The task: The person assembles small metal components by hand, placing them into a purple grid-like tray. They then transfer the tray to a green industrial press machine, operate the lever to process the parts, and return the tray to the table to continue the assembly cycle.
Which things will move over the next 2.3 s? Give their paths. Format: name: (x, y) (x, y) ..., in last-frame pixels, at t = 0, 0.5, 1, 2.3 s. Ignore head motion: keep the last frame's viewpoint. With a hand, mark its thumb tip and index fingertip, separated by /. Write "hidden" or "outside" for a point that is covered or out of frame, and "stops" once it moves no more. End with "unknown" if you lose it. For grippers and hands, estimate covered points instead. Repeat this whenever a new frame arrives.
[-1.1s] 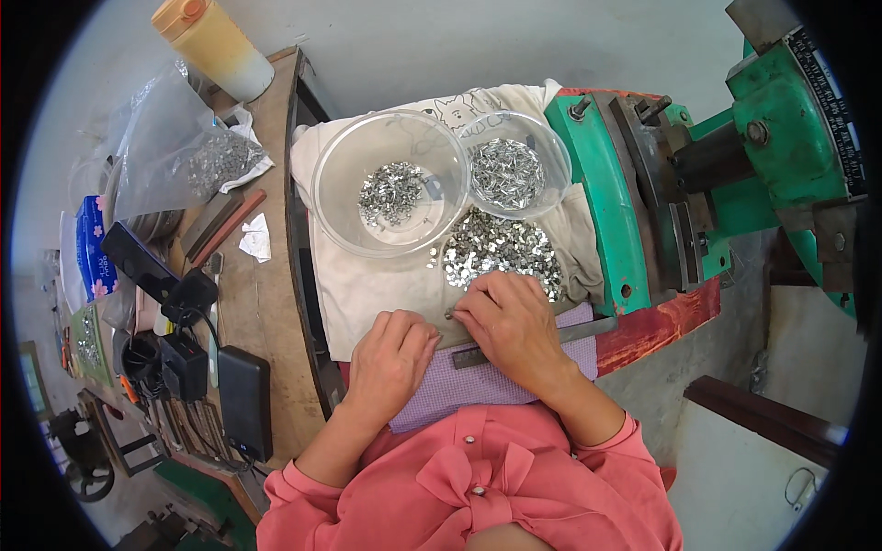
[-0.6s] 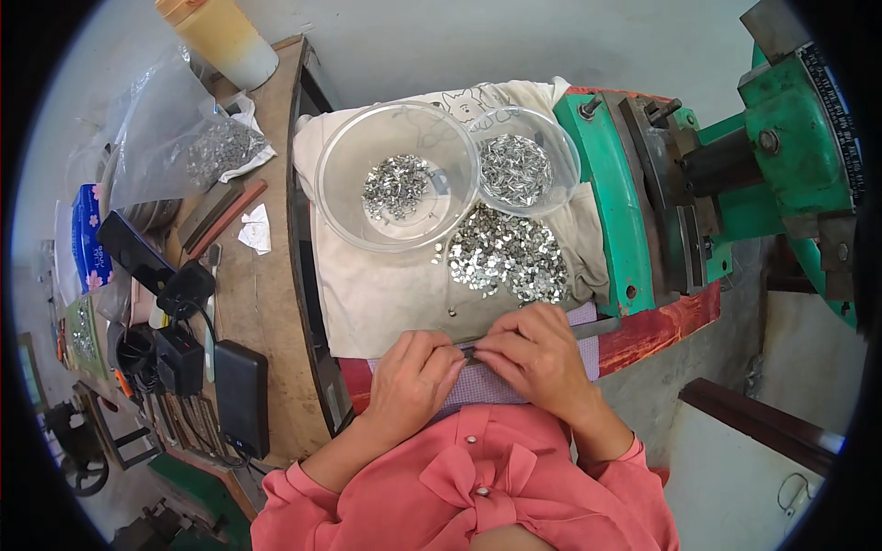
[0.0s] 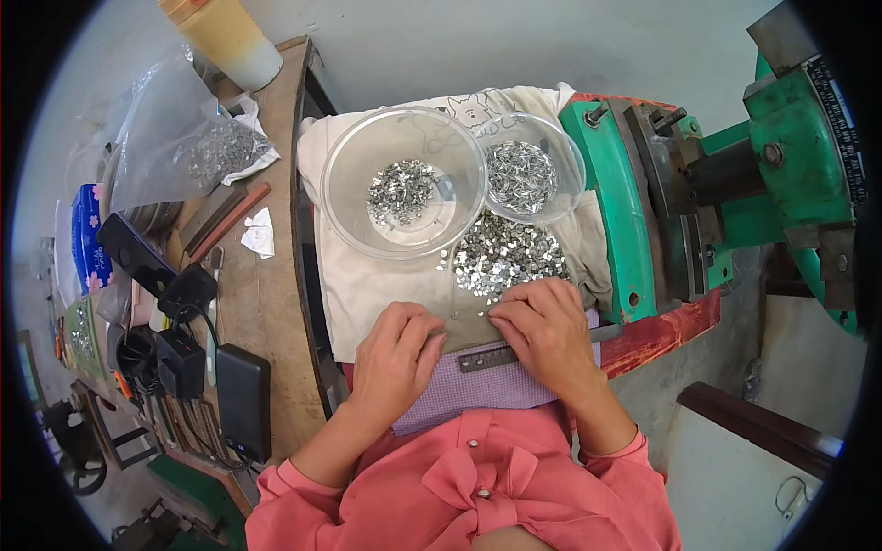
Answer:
small silver metal cap: (481, 314) (477, 317) (493, 359) hidden
left hand: (440, 339)/(437, 326) (440, 328)/(438, 320) (436, 330)/(438, 320) (463, 377)/(457, 361)
right hand: (499, 321)/(500, 313) (489, 318)/(496, 310) (503, 360)/(508, 358) (493, 335)/(496, 328)

